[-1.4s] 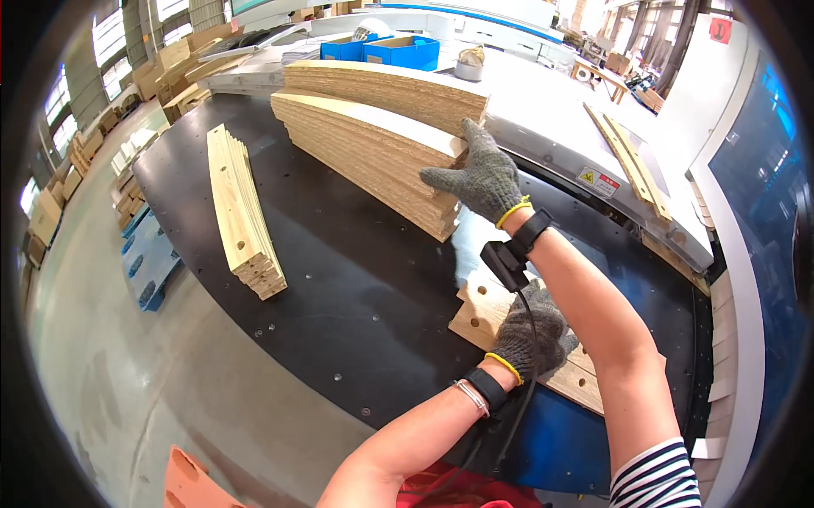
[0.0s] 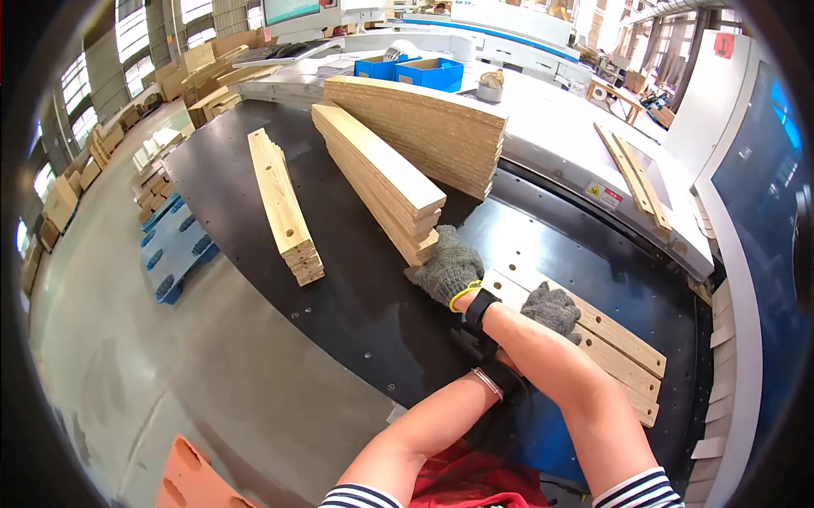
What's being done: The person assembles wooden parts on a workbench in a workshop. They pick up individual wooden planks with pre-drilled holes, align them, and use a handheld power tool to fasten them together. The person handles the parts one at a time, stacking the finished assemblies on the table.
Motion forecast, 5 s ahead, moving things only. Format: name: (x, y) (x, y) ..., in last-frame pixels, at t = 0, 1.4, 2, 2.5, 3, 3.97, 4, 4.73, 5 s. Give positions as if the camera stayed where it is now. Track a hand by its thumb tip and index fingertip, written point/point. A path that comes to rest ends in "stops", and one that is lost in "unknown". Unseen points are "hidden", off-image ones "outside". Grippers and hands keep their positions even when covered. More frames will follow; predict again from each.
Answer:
drilled wooden plank: (566, 378) (562, 372) (576, 379) (596, 389) (617, 395) (611, 392) stops
drilled wooden plank: (579, 345) (574, 339) (576, 342) (600, 359) (608, 363) stops
drilled wooden plank: (582, 315) (588, 320) (589, 321) (611, 338) stops
left hand: (576, 340)/(571, 322) (578, 338)/(573, 315) (513, 276)/(493, 242) (545, 317)/(525, 279) (535, 307)/(518, 280) (507, 294)/(511, 282) (507, 294)/(511, 283) (575, 351)/(578, 334) (627, 367)/(627, 364)
right hand: (413, 271)/(438, 240) (607, 375)/(627, 347) (601, 376)/(622, 350) (598, 380)/(618, 356) (576, 412)/(582, 397) (569, 425)/(563, 414) stops

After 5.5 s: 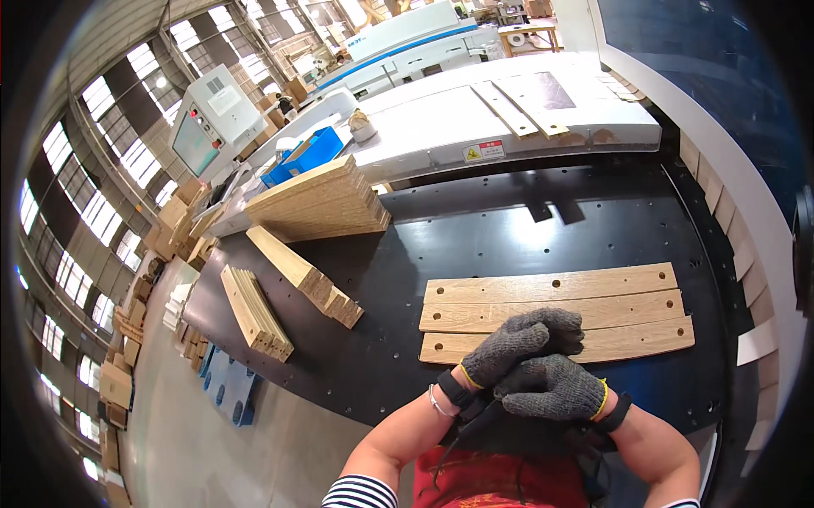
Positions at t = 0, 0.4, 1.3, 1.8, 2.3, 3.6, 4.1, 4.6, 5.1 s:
left hand: (540, 329)/(573, 319) (545, 328)/(575, 317) (531, 314)/(564, 306) (536, 320)/(567, 315) (547, 319)/(569, 314) stops
right hand: (507, 406)/(500, 394) (511, 403)/(504, 393) (655, 258)/(615, 263) (590, 293)/(574, 292) (570, 307)/(563, 303) stops

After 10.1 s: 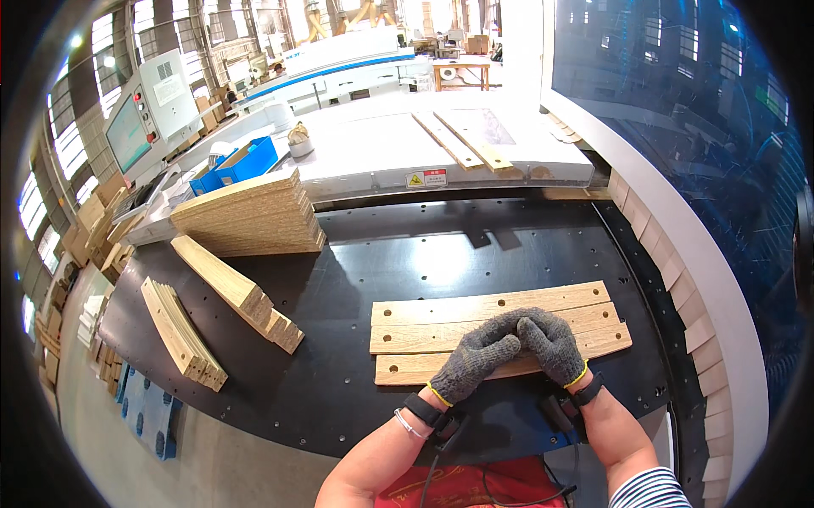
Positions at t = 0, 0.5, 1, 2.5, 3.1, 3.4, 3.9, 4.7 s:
undrilled wooden plank: hidden hidden hidden (207, 276) (284, 256) (456, 267) (482, 250) (496, 196)
left hand: (516, 341)/(524, 317) (516, 343)/(521, 314) (496, 348)/(508, 325) (510, 344)/(525, 323) (513, 345)/(528, 320) (507, 346)/(521, 325) (495, 349)/(510, 330) (499, 362)/(514, 336)

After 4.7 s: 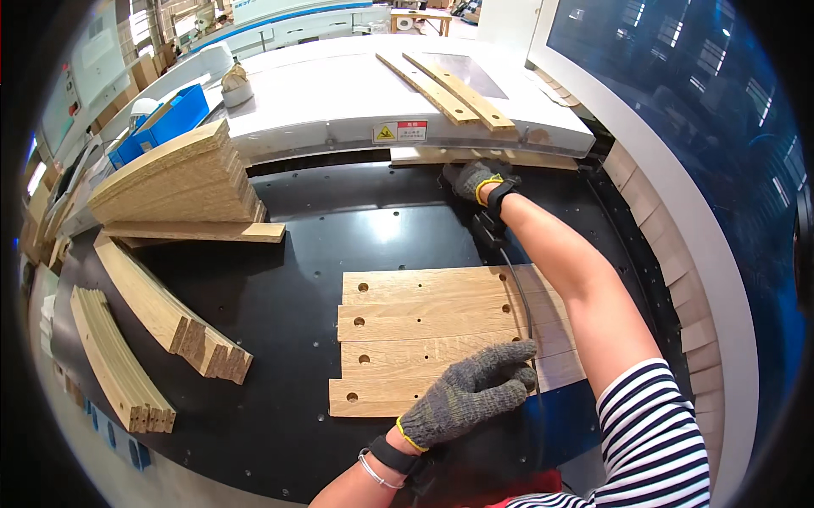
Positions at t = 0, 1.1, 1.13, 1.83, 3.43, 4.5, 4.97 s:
drilled wooden plank: (477, 391) (477, 391) (477, 391) (477, 391) (477, 391) (468, 380) (494, 386)
drilled wooden plank: (481, 316) (481, 316) (481, 316) (481, 316) (481, 316) (478, 295) (483, 298)
drilled wooden plank: (481, 282) (481, 282) (481, 282) (481, 282) (481, 282) (479, 263) (473, 256)
undrilled wooden plank: (486, 157) (520, 159) (515, 159) (500, 159) hidden hidden hidden
undrilled wooden plank: (191, 231) (191, 231) (191, 231) (191, 231) (138, 274) (137, 294) (137, 294)
left hand: (522, 390)/(528, 348) (517, 399)/(523, 352) (516, 399)/(522, 352) (533, 377)/(534, 334) (546, 407)/(567, 362) (546, 407)/(556, 357) (532, 449)/(531, 407)
right hand: (444, 164)/(460, 164) (479, 162)/(492, 158) (479, 161)/(493, 160) (410, 211)/(425, 198) (169, 333)/(202, 284) (512, 299)/(510, 265) (517, 269)/(512, 236)

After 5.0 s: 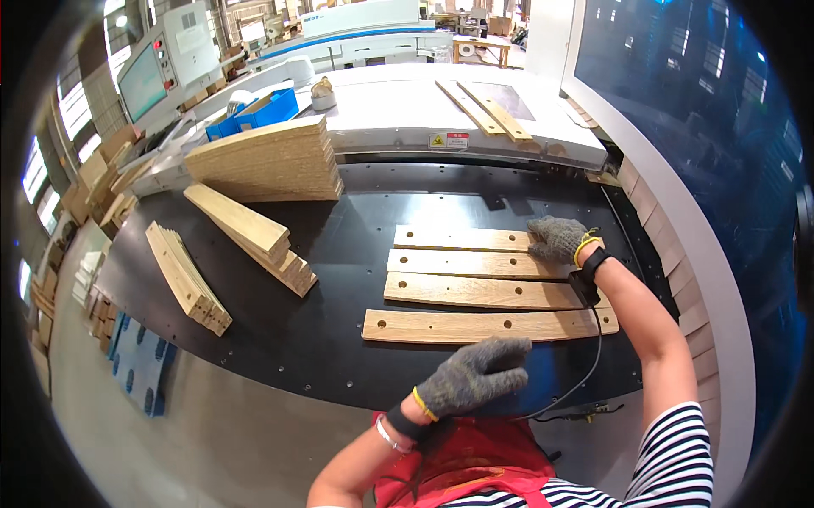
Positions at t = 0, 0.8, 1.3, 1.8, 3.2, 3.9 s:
drilled wooden plank: (501, 293) (501, 293) (501, 293) (501, 293) (501, 293) (503, 276)
drilled wooden plank: (499, 264) (499, 264) (499, 264) (499, 264) (490, 280) (497, 357)
drilled wooden plank: (499, 240) (505, 233) (496, 244) (477, 354) (488, 371) (497, 369)
left hand: (521, 377)/(525, 343) (506, 397)/(509, 363) (500, 392)/(502, 365) (500, 367)/(509, 338) (498, 376)/(506, 362) (510, 381)/(514, 349)
right hand: (531, 248)/(530, 225) (526, 230)/(520, 221) (535, 261)/(534, 253) (526, 338)/(524, 324) (553, 307)/(555, 293) (537, 293)/(535, 261)

